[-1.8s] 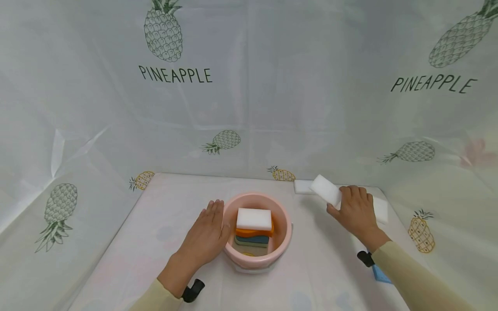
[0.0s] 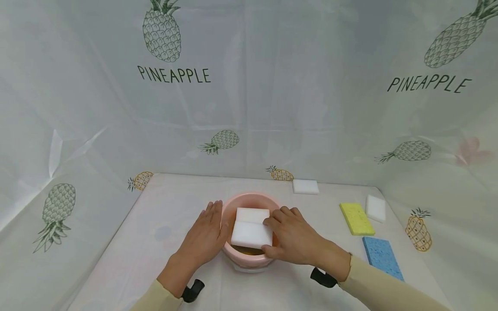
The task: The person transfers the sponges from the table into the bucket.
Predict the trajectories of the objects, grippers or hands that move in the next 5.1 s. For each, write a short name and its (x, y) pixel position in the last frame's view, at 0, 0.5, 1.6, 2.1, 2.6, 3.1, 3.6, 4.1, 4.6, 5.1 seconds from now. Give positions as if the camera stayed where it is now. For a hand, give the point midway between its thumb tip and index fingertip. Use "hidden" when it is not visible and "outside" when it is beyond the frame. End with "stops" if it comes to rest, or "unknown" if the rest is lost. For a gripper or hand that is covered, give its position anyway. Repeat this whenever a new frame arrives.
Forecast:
right hand: (266, 240) (267, 240) (295, 210) (340, 197) (370, 202) (381, 211) (381, 215) (384, 217) (387, 223) (388, 216)

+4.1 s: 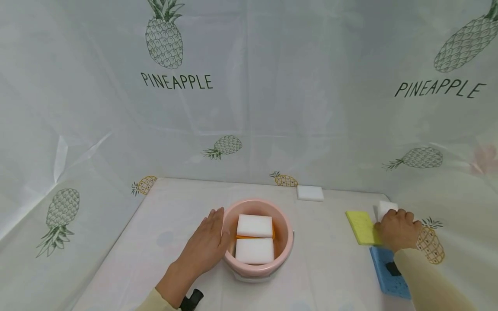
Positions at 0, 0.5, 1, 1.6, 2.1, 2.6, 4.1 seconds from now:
white sponge: (387, 213) (387, 216) (383, 209) (367, 205) (343, 201) (295, 195) (256, 223)
right hand: (392, 226) (396, 232) (397, 226) (382, 221) (359, 213) (311, 205) (274, 218)

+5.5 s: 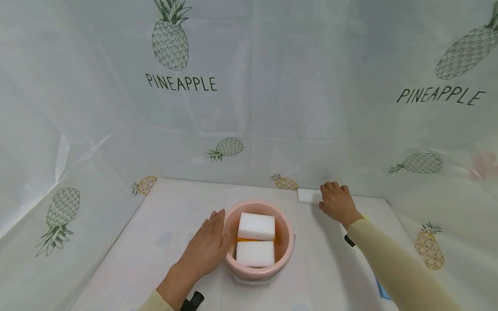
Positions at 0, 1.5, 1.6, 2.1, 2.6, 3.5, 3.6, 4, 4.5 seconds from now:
white sponge: (310, 196) (310, 197) (310, 196) (310, 196) (307, 194) (306, 190) (305, 190) (294, 194) (264, 221)
right hand: (326, 198) (320, 199) (321, 199) (322, 201) (319, 200) (318, 195) (317, 196) (306, 200) (275, 227)

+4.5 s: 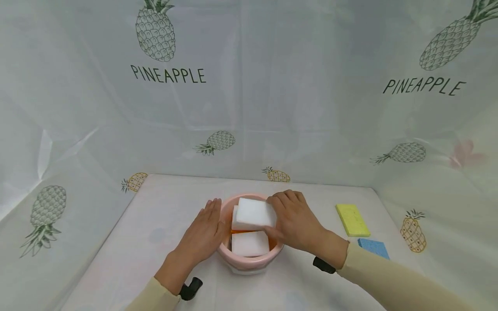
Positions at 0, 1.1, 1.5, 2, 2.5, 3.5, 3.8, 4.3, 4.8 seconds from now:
white sponge: (257, 213) (250, 244) (251, 244) stops
right hand: (268, 218) (263, 239) (267, 239) (276, 231) (310, 220) (365, 232) (362, 232) stops

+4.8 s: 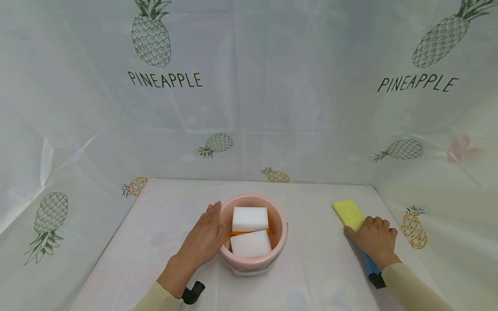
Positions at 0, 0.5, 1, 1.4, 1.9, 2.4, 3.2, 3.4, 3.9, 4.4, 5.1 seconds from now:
yellow sponge: (350, 216) (341, 212) (321, 204) (290, 198) (251, 230) (248, 232) (248, 219) (247, 231) (249, 237) stops
right hand: (362, 233) (355, 227) (336, 216) (306, 209) (266, 233) (263, 234) (261, 223) (261, 232) (263, 240) (263, 238) (265, 231)

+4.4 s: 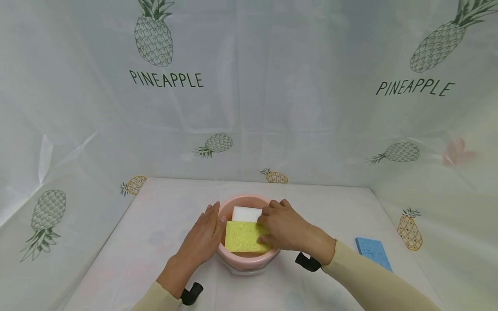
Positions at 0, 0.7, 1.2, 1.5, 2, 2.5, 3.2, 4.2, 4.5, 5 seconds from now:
blue sponge: (374, 254) (374, 254) (374, 254) (374, 254) (374, 254) (374, 254) (378, 254) (362, 246) (362, 245) (353, 235)
right hand: (262, 239) (264, 231) (267, 226) (280, 217) (312, 221) (358, 238) (381, 270) (375, 256) (376, 258) (365, 248)

